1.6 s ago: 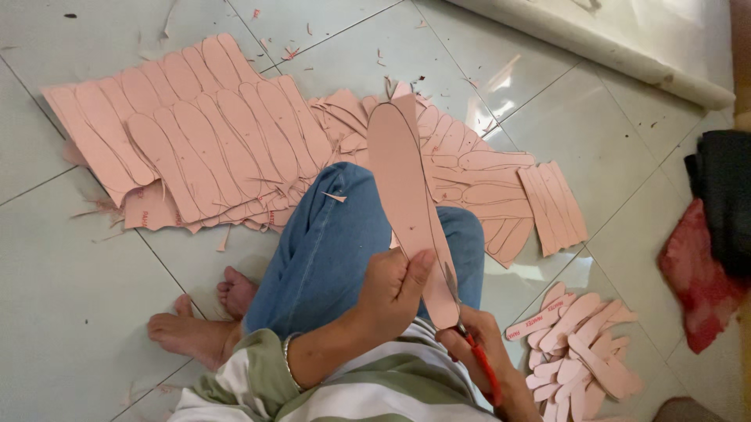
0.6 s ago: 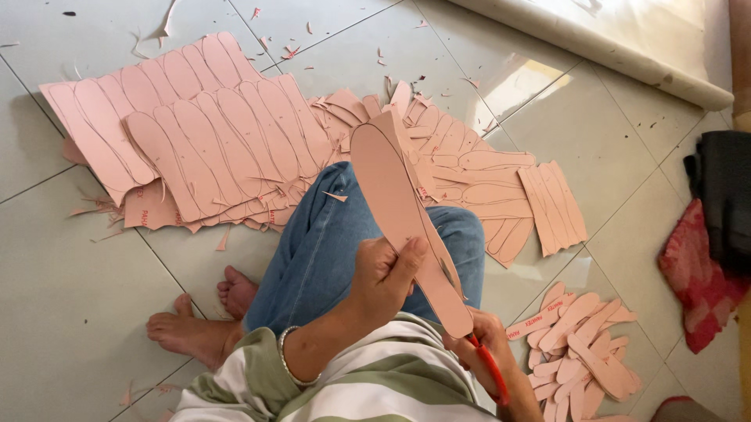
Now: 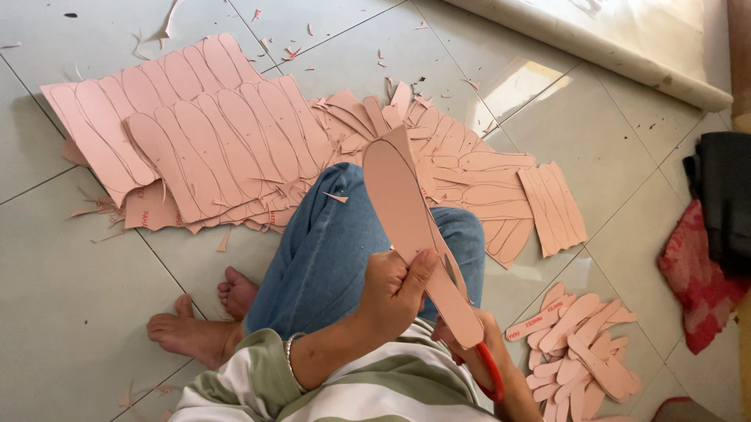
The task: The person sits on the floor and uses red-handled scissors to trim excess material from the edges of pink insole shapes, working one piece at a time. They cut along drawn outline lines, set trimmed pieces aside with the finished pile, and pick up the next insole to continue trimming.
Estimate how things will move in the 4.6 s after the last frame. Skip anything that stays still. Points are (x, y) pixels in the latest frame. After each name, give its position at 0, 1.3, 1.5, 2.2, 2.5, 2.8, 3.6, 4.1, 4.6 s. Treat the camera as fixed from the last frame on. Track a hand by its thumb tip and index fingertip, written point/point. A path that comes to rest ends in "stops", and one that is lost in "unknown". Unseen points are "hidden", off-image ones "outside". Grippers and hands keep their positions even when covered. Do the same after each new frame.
red-handled scissors: (482, 351) (504, 372) (502, 368) (488, 347) (482, 339) (479, 339) (476, 333) (471, 333) (464, 320)
pink insole piece: (418, 237) (433, 268) (430, 265) (444, 287) (439, 279) (441, 292) (440, 299) (439, 308) (443, 319)
left hand: (434, 255)/(433, 285) (439, 262)/(432, 279) (437, 261)/(431, 280) (444, 276)/(454, 298) (427, 249)/(428, 265) (432, 255)/(432, 269) (424, 250)/(430, 263) (431, 251)/(434, 255) (441, 262)/(442, 265)
right hand: (448, 334)/(443, 339) (454, 328)/(452, 340) (450, 335)/(445, 337) (442, 323)/(438, 321) (444, 323)/(442, 328) (441, 317)/(431, 324) (436, 317)/(434, 325) (437, 321)/(442, 327) (437, 314)/(437, 322)

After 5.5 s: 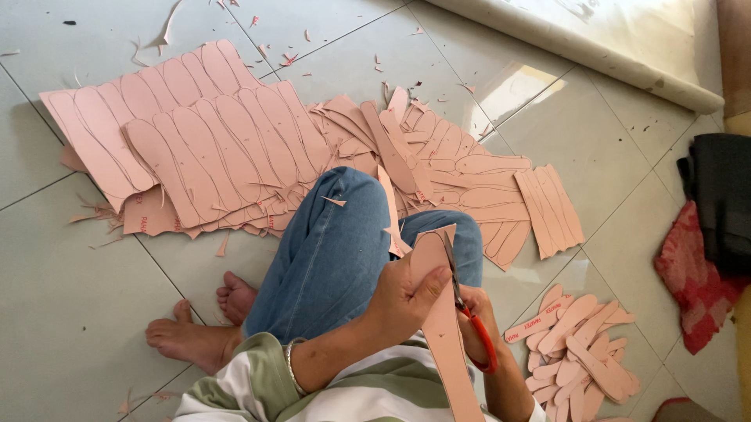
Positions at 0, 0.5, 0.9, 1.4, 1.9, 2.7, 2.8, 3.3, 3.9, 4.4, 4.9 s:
red-handled scissors: (462, 307) (466, 300) (481, 293) (489, 263) (533, 213) (486, 250) (484, 253) (453, 283) (446, 285) (450, 285) (464, 289)
pink insole piece: (442, 326) (443, 328) (443, 331) (440, 328) (444, 276) (358, 257) (355, 250) (338, 249) (341, 283) (337, 281) (330, 265)
left hand: (445, 271)/(442, 278) (447, 275)/(445, 280) (451, 280)/(450, 278) (447, 281)/(443, 286) (443, 294)/(447, 290) (432, 260)/(439, 236) (428, 250)/(438, 236) (410, 241)/(420, 241) stops
right hand: (444, 306)/(442, 310) (450, 304)/(451, 312) (466, 305)/(471, 314) (474, 273)/(469, 286) (503, 220)/(496, 226) (458, 257)/(449, 261) (458, 261)/(445, 259) (458, 305)/(420, 278) (464, 301)/(420, 292) (471, 299)/(424, 297) (485, 301)/(449, 310)

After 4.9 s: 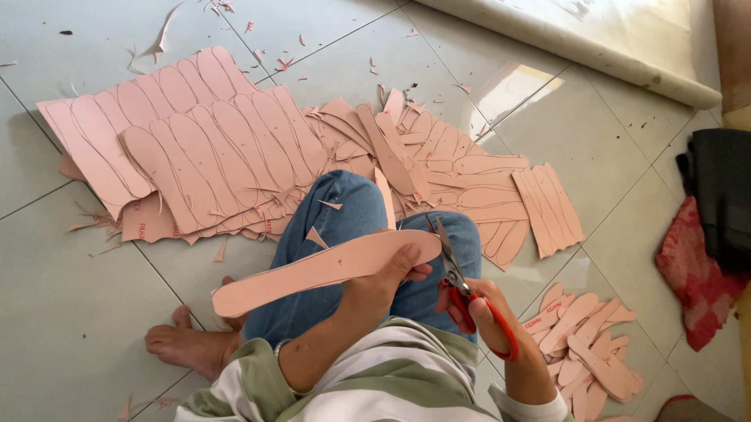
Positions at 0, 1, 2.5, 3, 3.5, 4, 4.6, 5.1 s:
red-handled scissors: (462, 290) (467, 289) (572, 262) (452, 278) (523, 297) (530, 341) (547, 257) (609, 233)
pink insole piece: (329, 268) (331, 262) (481, 289) (420, 214) (494, 230) (585, 328) stops
small pink sheet with insole outlines: (548, 209) (548, 209) (548, 209) (548, 209) (548, 209) (548, 209) (555, 205) (559, 192)
left hand: (411, 248)/(416, 245) (415, 251)/(421, 247) (425, 313)/(429, 307) (419, 266)/(410, 262) (407, 258)/(406, 259) (404, 256)/(403, 258) (402, 257)/(401, 258) (400, 249)/(403, 246)
right hand: (483, 302)/(448, 311) (491, 302)/(447, 309) (555, 255)/(547, 255) (434, 283)/(428, 283) (509, 283)/(504, 283) (517, 317)/(515, 319) (536, 238)/(540, 241) (581, 220)/(590, 217)

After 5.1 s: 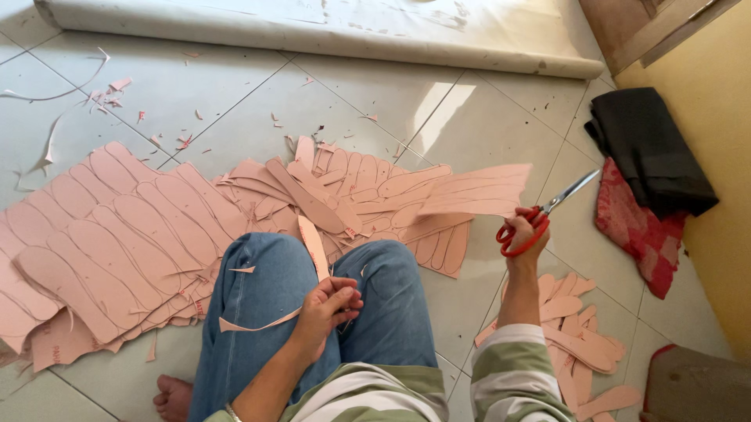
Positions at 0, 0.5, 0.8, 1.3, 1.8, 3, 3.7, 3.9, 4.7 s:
red-handled scissors: (541, 215) (536, 201) (514, 187) (485, 247) (430, 327) (408, 335) (408, 336) (410, 336) (417, 350)
small pink sheet with insole outlines: (475, 192) (413, 281) (401, 274) (349, 228) (318, 216) (327, 186) (342, 197) (335, 198) (326, 211)
left hand: (350, 287)/(354, 283) (368, 315)/(362, 268) (380, 332)/(385, 322) (356, 284)/(361, 274) (344, 272)/(335, 251) (353, 284)/(345, 254) (360, 297)/(330, 244) (362, 301)/(326, 244) (349, 302)/(357, 311)
right hand: (513, 209)/(520, 204) (505, 227)/(502, 217) (480, 202)/(479, 196) (468, 257)/(458, 245) (422, 339)/(419, 333) (400, 355)/(387, 333) (403, 357)/(385, 328) (411, 363)/(390, 336) (416, 377)/(396, 345)

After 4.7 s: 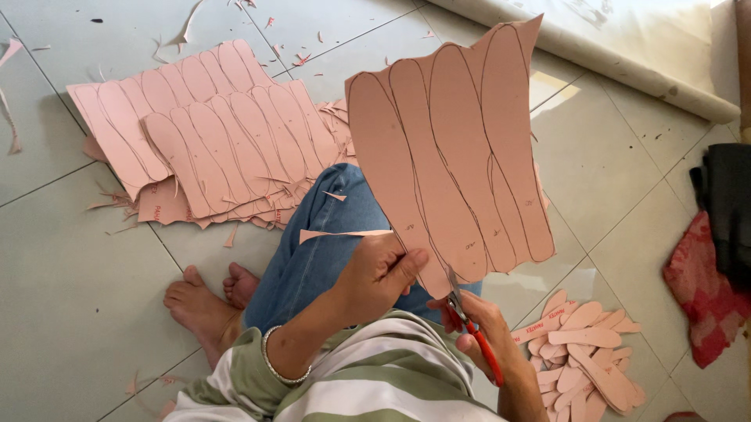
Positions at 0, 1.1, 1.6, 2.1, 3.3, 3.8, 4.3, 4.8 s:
red-handled scissors: (465, 321) (476, 323) (477, 324) (471, 321) (477, 336) (482, 343) (488, 360) (479, 354)
small pink sheet with insole outlines: (452, 162) (462, 181) (443, 180) (448, 181) (445, 197) (445, 203) (449, 216) (459, 230)
left hand: (425, 255)/(426, 266) (430, 273)/(427, 284) (433, 270)/(429, 294) (417, 247)/(417, 269) (411, 240)/(414, 267) (417, 250)/(424, 278) (418, 250)/(419, 281) (417, 248)/(422, 272)
right hand: (465, 342)/(439, 311) (477, 340)/(457, 338) (453, 328)/(449, 319) (446, 324)/(452, 331) (437, 317)/(435, 311) (438, 314)/(433, 314) (438, 319)/(435, 323) (437, 315)/(427, 307)

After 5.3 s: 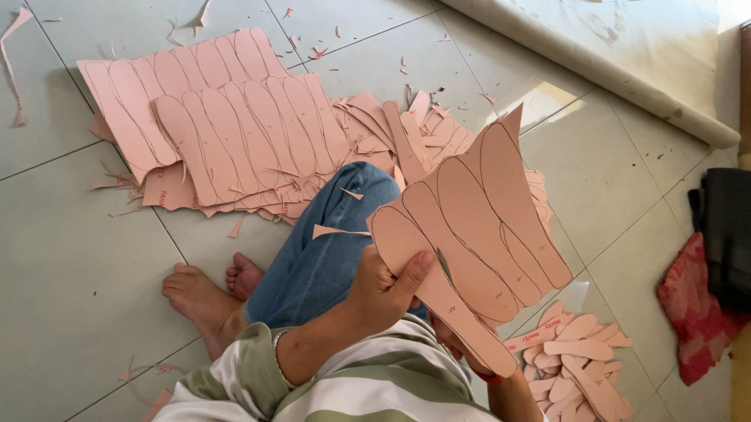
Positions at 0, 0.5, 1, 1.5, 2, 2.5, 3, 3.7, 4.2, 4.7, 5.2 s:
red-handled scissors: (483, 369) (447, 312) (483, 312) (470, 310) (460, 301) (453, 301) (449, 301) (452, 307) stops
small pink sheet with insole outlines: (472, 233) (421, 182) (450, 223) (454, 233) (474, 238) (472, 244) (465, 240) (464, 241) (467, 241) (470, 245) (477, 245)
left hand: (429, 256)/(432, 275) (397, 214)/(399, 241) (411, 217)/(397, 241) (419, 224)/(405, 249) (438, 244)/(426, 267) (431, 233)/(422, 254) (425, 233)/(415, 258) (424, 235)/(416, 256) (427, 243)/(422, 258) (430, 248)/(427, 258) (434, 251)/(430, 262)
right hand: (445, 312)/(431, 298) (450, 336)/(430, 322) (516, 330)/(457, 325) (502, 318)/(450, 323) (480, 309)/(447, 314) (468, 310)/(445, 317) (467, 312)/(443, 319) (469, 316)/(446, 317) (470, 320)/(457, 322) (470, 319)/(453, 321) (466, 312)/(448, 315)

